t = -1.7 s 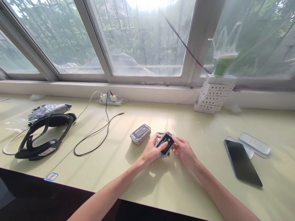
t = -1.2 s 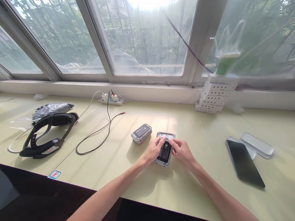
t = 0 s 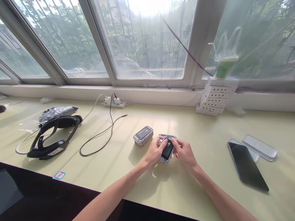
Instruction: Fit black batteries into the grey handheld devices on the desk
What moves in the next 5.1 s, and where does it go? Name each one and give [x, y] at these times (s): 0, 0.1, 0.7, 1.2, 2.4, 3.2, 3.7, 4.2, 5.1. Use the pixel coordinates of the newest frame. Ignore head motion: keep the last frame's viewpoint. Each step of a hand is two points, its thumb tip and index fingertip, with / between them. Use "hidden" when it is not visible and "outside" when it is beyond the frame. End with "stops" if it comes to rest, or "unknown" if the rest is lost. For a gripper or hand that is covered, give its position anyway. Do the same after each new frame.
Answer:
grey handheld device with black battery fitted: [167, 150] [168, 146] [167, 145] [144, 130] [145, 131] [143, 132] stops
grey handheld device: [168, 138] [168, 138] [168, 138] [168, 138] [169, 139] [163, 136] [157, 136] [159, 138] [159, 138]
left hand: [169, 141]/[168, 141] [171, 145]/[168, 138] [169, 154]/[170, 135] [145, 137]/[146, 126] [151, 130]/[151, 130] [165, 134]/[163, 136] [154, 128]/[161, 130] [156, 129]/[165, 130] [157, 130]/[166, 130]
right hand: [172, 139]/[172, 148] [174, 137]/[174, 147] [174, 139]/[174, 138] [174, 140]/[172, 139] [174, 142]/[171, 136] [166, 146]/[168, 138] [164, 154]/[163, 145] [167, 155]/[165, 149] [170, 156]/[164, 147]

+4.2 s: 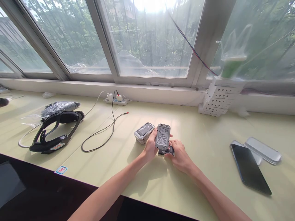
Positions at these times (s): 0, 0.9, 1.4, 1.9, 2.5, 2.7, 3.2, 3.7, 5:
grey handheld device: [163, 136] [163, 136] [163, 137] [165, 140] [168, 150] [169, 151] [169, 150] [168, 150] [170, 148]
black 3000mAh battery: [166, 151] [171, 151] [173, 154] [180, 141] [177, 142] [176, 142] [176, 142] [176, 142] [179, 145]
left hand: [158, 128]/[167, 129] [159, 128]/[168, 129] [159, 129]/[168, 131] [163, 131]/[168, 134] [175, 147]/[172, 142] [175, 146]/[171, 142] [175, 145]/[170, 142] [175, 145]/[171, 141] [174, 146]/[172, 139]
right hand: [168, 154]/[167, 148] [171, 155]/[165, 145] [169, 153]/[168, 147] [180, 136]/[185, 137] [178, 137]/[180, 133] [177, 138]/[179, 134] [178, 138]/[178, 134] [177, 138]/[178, 134] [175, 140]/[176, 136]

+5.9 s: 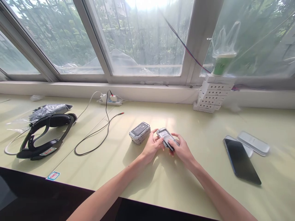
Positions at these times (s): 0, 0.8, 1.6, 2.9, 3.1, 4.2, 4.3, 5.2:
grey handheld device: [165, 138] [164, 137] [166, 141] [166, 143] stops
black 3000mAh battery: [171, 145] [169, 146] [176, 140] [174, 142] stops
left hand: [165, 137]/[159, 129] [166, 140]/[158, 128] [172, 148]/[164, 133] [173, 149]/[164, 138] stops
right hand: [169, 139]/[171, 135] [170, 137]/[169, 130] [176, 134]/[175, 132] [175, 136]/[172, 136] stops

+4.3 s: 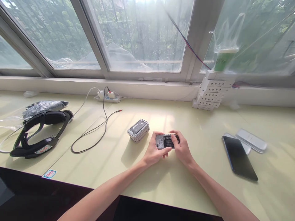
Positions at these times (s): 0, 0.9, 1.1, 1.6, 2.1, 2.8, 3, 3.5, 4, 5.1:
right hand: [172, 134]/[170, 134] [172, 134]/[169, 134] [179, 130]/[171, 131] [176, 133]/[170, 135] [177, 132]/[170, 136] stops

